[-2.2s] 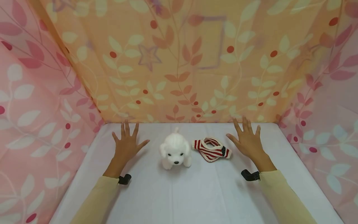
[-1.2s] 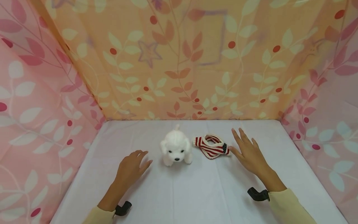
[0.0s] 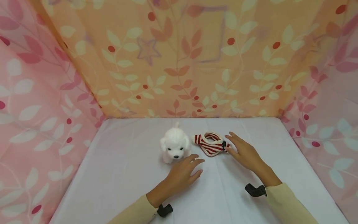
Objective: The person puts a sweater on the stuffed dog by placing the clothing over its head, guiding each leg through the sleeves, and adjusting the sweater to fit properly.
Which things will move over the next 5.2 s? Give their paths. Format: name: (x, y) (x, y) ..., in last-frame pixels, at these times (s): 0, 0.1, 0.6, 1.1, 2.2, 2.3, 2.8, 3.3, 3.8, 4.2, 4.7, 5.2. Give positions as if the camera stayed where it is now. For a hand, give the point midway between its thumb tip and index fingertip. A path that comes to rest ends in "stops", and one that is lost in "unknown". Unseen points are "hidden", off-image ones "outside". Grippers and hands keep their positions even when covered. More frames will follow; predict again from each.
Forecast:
red and white striped sweater: (211, 144) (211, 144) (214, 145) (215, 146) (218, 132) (215, 129) (188, 123) (175, 129) (173, 131) (174, 136) stops
left hand: (203, 167) (206, 162) (207, 141) (205, 145) (209, 133) (205, 131) (175, 121) (162, 127) (158, 127) (161, 132) (161, 129) (148, 129)
right hand: (225, 143) (224, 144) (222, 143) (224, 145) (232, 126) (228, 123) (200, 115) (183, 120) (182, 121) (179, 128) (182, 122) (200, 119)

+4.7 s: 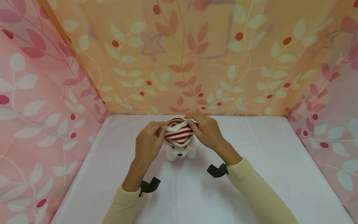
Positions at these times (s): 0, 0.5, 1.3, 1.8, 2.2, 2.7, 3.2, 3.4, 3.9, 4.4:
red and white striped sweater: (179, 133) (178, 132) (178, 133) (178, 133) (177, 131) (178, 134) (180, 140) (179, 143) stops
left hand: (165, 127) (152, 126) (159, 144) (160, 138) (164, 136) (164, 140) (164, 144) (163, 146) (164, 148) (169, 150)
right hand: (186, 120) (205, 117) (195, 138) (194, 132) (192, 133) (194, 134) (194, 144) (193, 147) (193, 150) (190, 149)

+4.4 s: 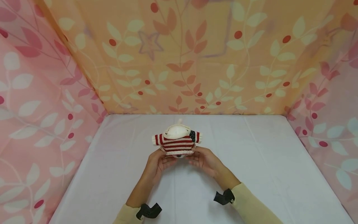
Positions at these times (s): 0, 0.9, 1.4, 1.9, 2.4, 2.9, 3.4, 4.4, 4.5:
white stuffed dog: (177, 132) (177, 132) (177, 132) (177, 132) (179, 138) (182, 142) stops
red and white striped sweater: (178, 144) (179, 148) (179, 149) (179, 150) (180, 153) (182, 158) stops
left hand: (168, 150) (167, 153) (150, 129) (172, 134) (174, 139) (177, 144) (179, 146) (172, 141) (171, 141)
right hand: (189, 149) (190, 152) (203, 133) (183, 132) (183, 137) (184, 144) (185, 146) (190, 141) (190, 141)

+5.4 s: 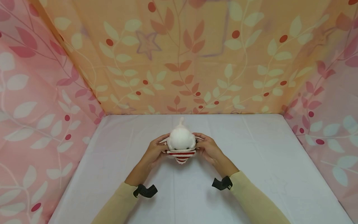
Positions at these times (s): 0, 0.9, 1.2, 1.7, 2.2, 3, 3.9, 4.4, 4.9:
red and white striped sweater: (181, 156) (181, 154) (181, 154) (181, 154) (181, 154) (179, 159) (182, 157) (182, 157) (186, 148)
left hand: (170, 142) (166, 138) (159, 140) (172, 164) (179, 162) (175, 172) (167, 148) (173, 144) (179, 143)
right hand: (192, 141) (195, 134) (187, 127) (178, 132) (177, 136) (181, 133) (194, 142) stops

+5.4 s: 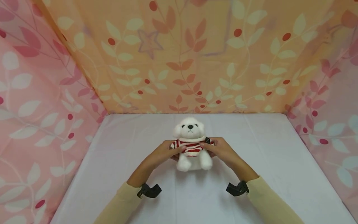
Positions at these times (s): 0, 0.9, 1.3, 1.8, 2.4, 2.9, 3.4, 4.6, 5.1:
white stuffed dog: (191, 142) (199, 151) (201, 152) (202, 151) (200, 151) (200, 151) (195, 150) stops
red and white striped sweater: (191, 149) (196, 141) (199, 140) (200, 139) (199, 139) (199, 138) (190, 139) stops
left hand: (185, 150) (188, 151) (188, 149) (188, 147) (186, 145) (185, 142) (185, 145) (188, 143) (190, 141)
right hand: (200, 147) (208, 146) (211, 147) (212, 148) (213, 149) (208, 139) (193, 148) (194, 149) (194, 150)

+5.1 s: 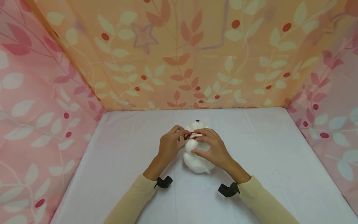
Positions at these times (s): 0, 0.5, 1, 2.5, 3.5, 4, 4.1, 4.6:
white stuffed dog: (195, 147) (194, 146) (197, 149) (199, 149) (200, 150) (200, 151) (200, 151) (201, 156)
red and white striped sweater: (191, 135) (192, 135) (196, 138) stops
left hand: (189, 138) (188, 137) (194, 140) (192, 141) (194, 145) (193, 143) (195, 146) (201, 152)
right hand: (192, 148) (192, 146) (197, 144) (199, 141) (201, 141) (200, 141) (201, 141) (206, 142)

